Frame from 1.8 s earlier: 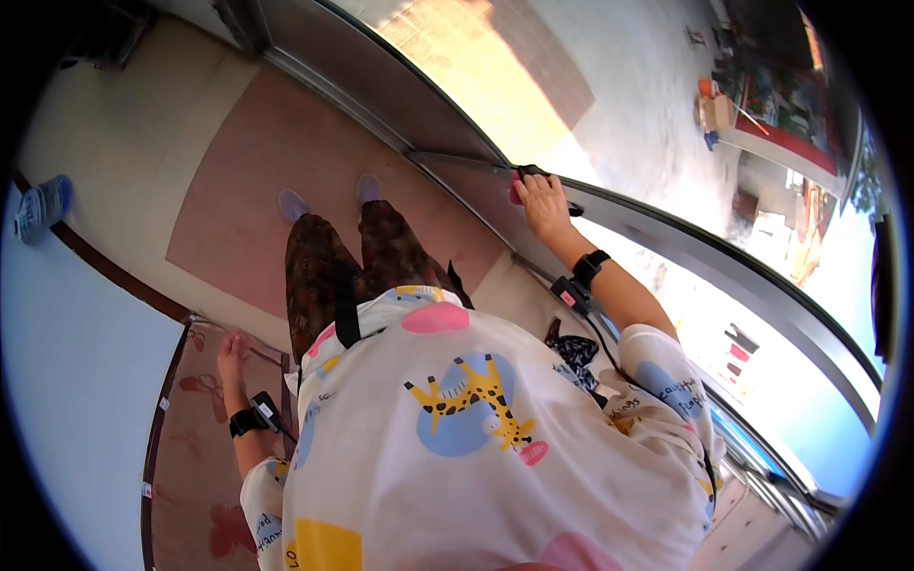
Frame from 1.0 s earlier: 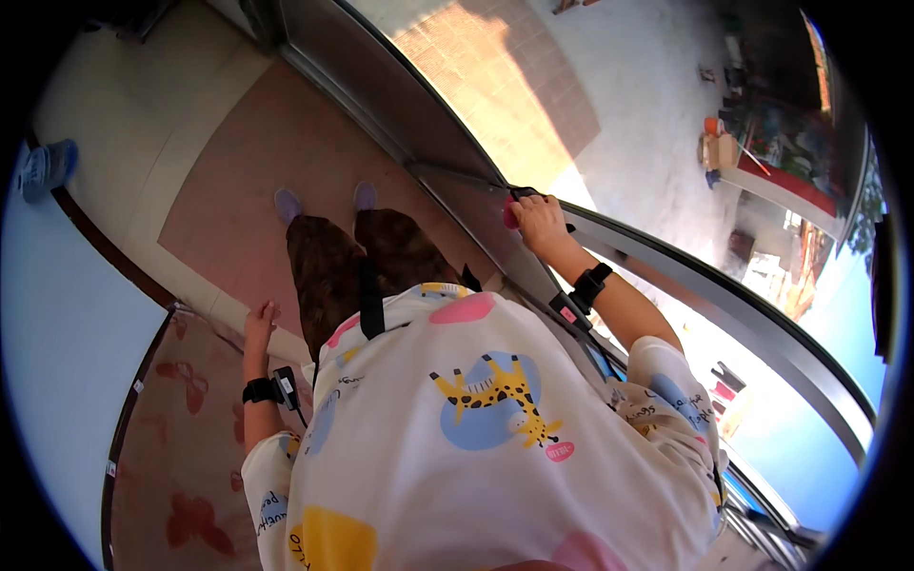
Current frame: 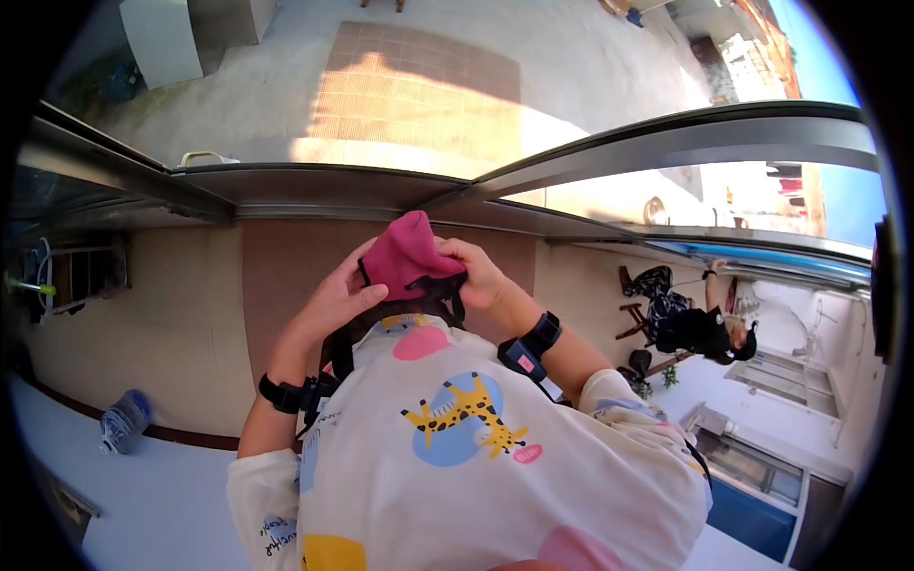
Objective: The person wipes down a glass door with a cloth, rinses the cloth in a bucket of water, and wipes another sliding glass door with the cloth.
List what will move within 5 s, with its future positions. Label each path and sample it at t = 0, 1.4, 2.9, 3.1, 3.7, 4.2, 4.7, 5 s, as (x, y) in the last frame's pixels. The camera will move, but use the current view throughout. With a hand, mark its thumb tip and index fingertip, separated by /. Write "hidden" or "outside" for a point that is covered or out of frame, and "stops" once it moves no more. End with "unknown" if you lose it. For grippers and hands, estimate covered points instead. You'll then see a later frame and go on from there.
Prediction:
pink cloth with black trim: (411, 260) (508, 138) (500, 137) (446, 165) (458, 157) (398, 146) outside (483, 104)
left hand: (392, 279)/(385, 242) (316, 185)/(334, 149) (254, 242)/(260, 218) (247, 245)/(254, 219) (242, 237)/(247, 211) (218, 258)/(218, 232) (222, 241)/(227, 213) (220, 249)/(222, 223)
right hand: (431, 249)/(406, 239) (550, 144)/(549, 144) (516, 149)/(521, 162) (478, 175)/(470, 175) (478, 174)/(472, 161) (444, 148)/(437, 136) outside (495, 121)/(527, 137)

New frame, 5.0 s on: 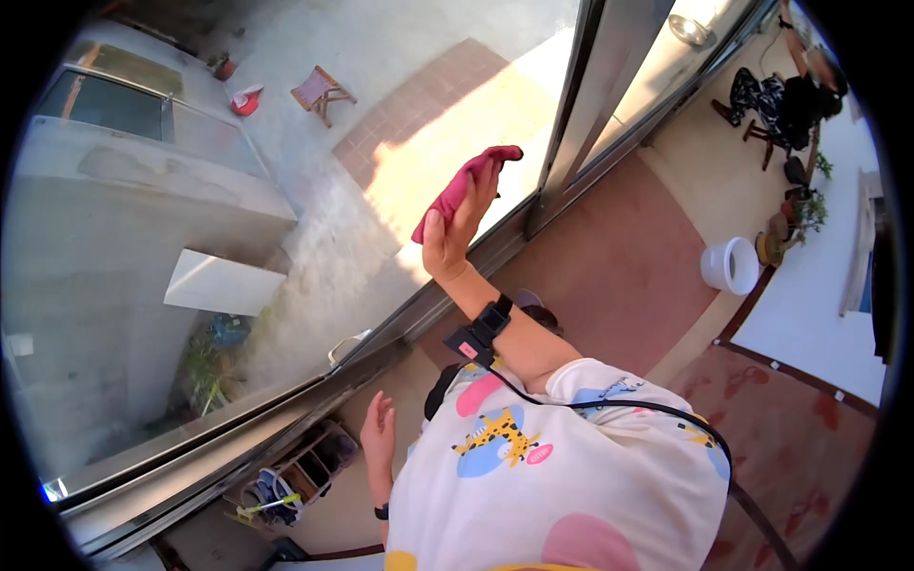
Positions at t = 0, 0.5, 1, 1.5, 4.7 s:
pink cloth with black trim: (460, 186) (455, 254) (335, 180) hidden hidden
left hand: (394, 412)/(383, 394) (389, 410)/(378, 392) (379, 389)/(370, 366) (391, 379)/(379, 358) unknown
right hand: (480, 192)/(518, 167) (475, 230)/(468, 232) (299, 229)/(303, 159) unknown

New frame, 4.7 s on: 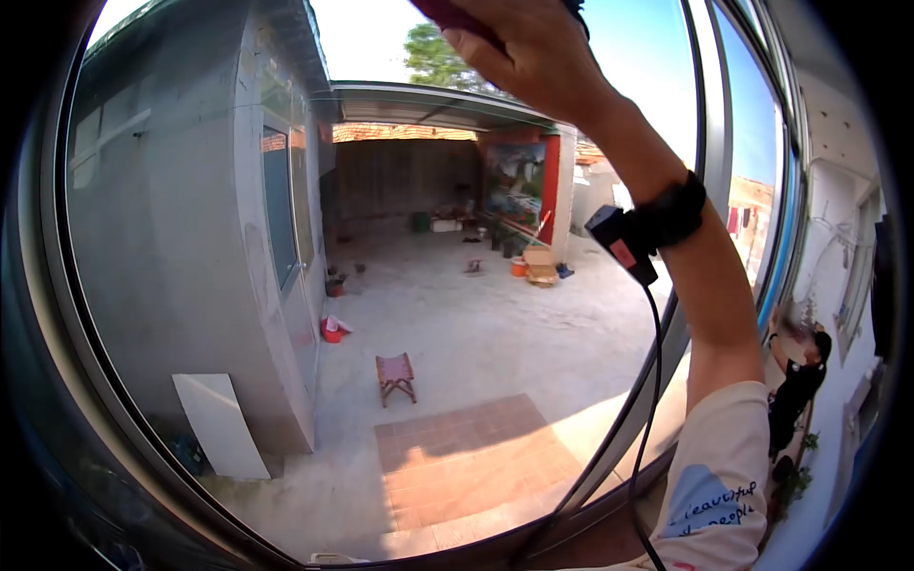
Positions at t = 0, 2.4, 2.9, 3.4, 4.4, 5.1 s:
pink cloth with black trim: (457, 14) hidden hidden hidden (665, 246) (670, 246)

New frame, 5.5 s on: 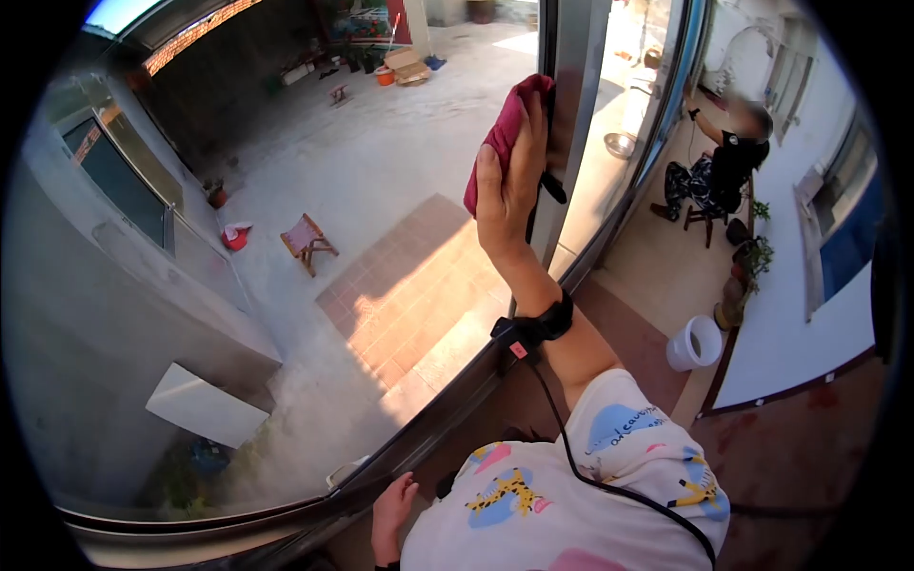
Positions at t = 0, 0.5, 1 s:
pink cloth with black trim: (507, 136) (487, 299) (489, 124)
left hand: (417, 484)/(410, 472) (420, 488)/(413, 476) (431, 472)/(424, 458)
right hand: (482, 169)/(515, 126) (500, 290)/(508, 289) (472, 106)/(501, 57)

